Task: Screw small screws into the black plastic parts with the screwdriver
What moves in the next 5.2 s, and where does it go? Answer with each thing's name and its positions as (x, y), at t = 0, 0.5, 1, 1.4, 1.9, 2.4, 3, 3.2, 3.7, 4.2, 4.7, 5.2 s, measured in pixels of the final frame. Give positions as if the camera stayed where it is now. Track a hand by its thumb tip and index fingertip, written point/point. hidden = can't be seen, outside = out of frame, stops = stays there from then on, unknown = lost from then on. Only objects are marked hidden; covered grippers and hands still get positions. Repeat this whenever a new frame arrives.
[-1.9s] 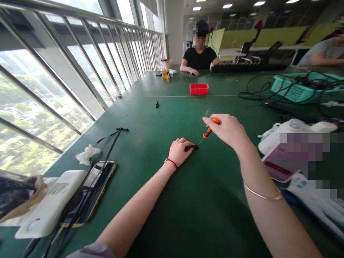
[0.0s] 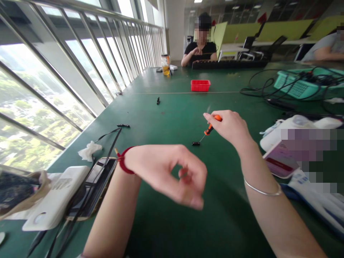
left hand: (206, 193)/(194, 185) (195, 145)/(193, 140) (195, 145)/(195, 143) stops
right hand: (207, 116)/(211, 126) (211, 119)/(211, 122) (208, 121)/(210, 124) (211, 118)/(212, 122) (212, 117)/(215, 127) (211, 120)/(212, 119) (212, 116)/(213, 123) (208, 120)/(210, 120) (207, 118)/(211, 126) (208, 122)/(209, 118) (208, 119)/(210, 122) (210, 118)/(211, 124)

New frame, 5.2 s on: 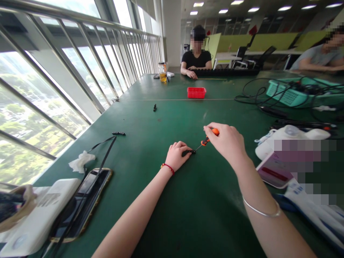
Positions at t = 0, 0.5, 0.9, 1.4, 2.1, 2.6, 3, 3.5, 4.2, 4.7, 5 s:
orange and black screwdriver: (208, 138) (207, 137) (214, 132) (196, 148) (197, 148) (198, 148) (198, 148) (197, 149) (199, 147) (199, 149) (202, 144)
right hand: (206, 129)/(207, 134) (203, 134)/(206, 128) (215, 125)/(213, 131) (196, 155)/(193, 150) (195, 154)/(194, 152) (196, 153)/(196, 152) (196, 154)/(195, 152) (195, 154)/(195, 152) (195, 154)/(195, 149) (197, 152)/(195, 151) (203, 150)/(200, 145)

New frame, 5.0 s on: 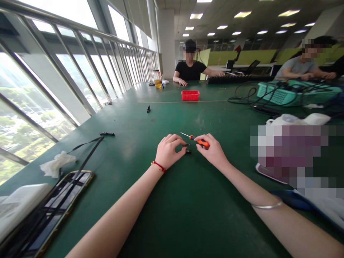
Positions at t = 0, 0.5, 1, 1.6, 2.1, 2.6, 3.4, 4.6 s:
orange and black screwdriver: (197, 140) (198, 141) (197, 141) (198, 142) (198, 142) (198, 142) (200, 140) (197, 129)
black plastic part: (188, 151) (188, 151) (187, 153) (120, 155) (119, 154) (120, 154) (153, 150) (182, 150)
small black screw: (188, 145) (144, 143) hidden hidden hidden hidden hidden hidden
left hand: (185, 147)/(185, 146) (144, 146)/(144, 146) (187, 157)/(187, 158) (119, 156)/(117, 158) (116, 153)/(112, 154) (119, 153)/(115, 155) (154, 152)/(154, 151) (182, 153)/(180, 151)
right hand: (198, 146)/(195, 142) (199, 148)/(196, 144) (199, 147)/(196, 144) (199, 148)/(196, 144) (198, 148)/(195, 144) (198, 147)/(195, 145) (199, 144)/(198, 140) (196, 118)/(200, 125)

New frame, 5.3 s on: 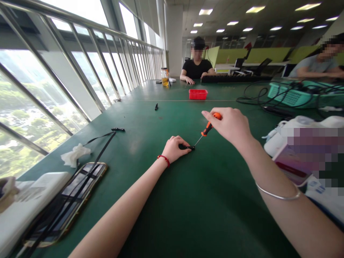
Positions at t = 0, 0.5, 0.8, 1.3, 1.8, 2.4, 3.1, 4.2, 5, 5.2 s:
right hand: (206, 115)/(212, 124) (205, 118)/(206, 117) (204, 117)/(208, 123) (203, 121)/(204, 119) (203, 118)/(207, 126) (204, 119)/(207, 122) (206, 120)/(207, 122) (204, 118)/(208, 126) (207, 120)/(206, 119) (203, 119)/(208, 127)

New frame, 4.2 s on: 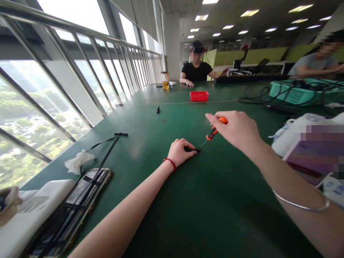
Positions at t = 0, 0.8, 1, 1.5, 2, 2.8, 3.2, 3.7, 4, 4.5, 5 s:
right hand: (211, 119)/(214, 127) (214, 121)/(212, 120) (209, 120)/(214, 129) (212, 123)/(212, 118) (209, 120)/(214, 128) (210, 123)/(211, 120) (212, 121)/(213, 117) (208, 120)/(211, 127) (209, 121)/(212, 126) (210, 122)/(211, 120) (209, 120)/(213, 127)

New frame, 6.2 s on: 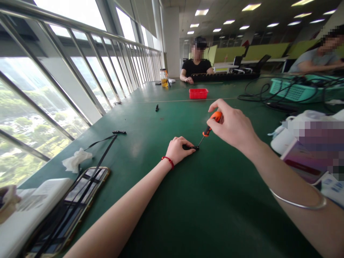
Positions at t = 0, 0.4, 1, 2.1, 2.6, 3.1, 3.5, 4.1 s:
orange and black screwdriver: (210, 127) (210, 128) (210, 128) (205, 131) (205, 131) (200, 127) (196, 123) (197, 124)
left hand: (194, 150)/(193, 149) (194, 150)/(193, 148) (194, 150)/(193, 149) (194, 150)/(192, 149) (194, 150)/(192, 149) (194, 151)/(192, 149) (194, 151)/(191, 149) (190, 157)/(185, 154)
right hand: (209, 120)/(209, 116) (207, 119)/(211, 122) (206, 121)/(210, 120) (202, 122)/(205, 128) (202, 121)/(205, 128) (197, 124)/(200, 123) (191, 117)/(195, 118) (193, 114)/(196, 121)

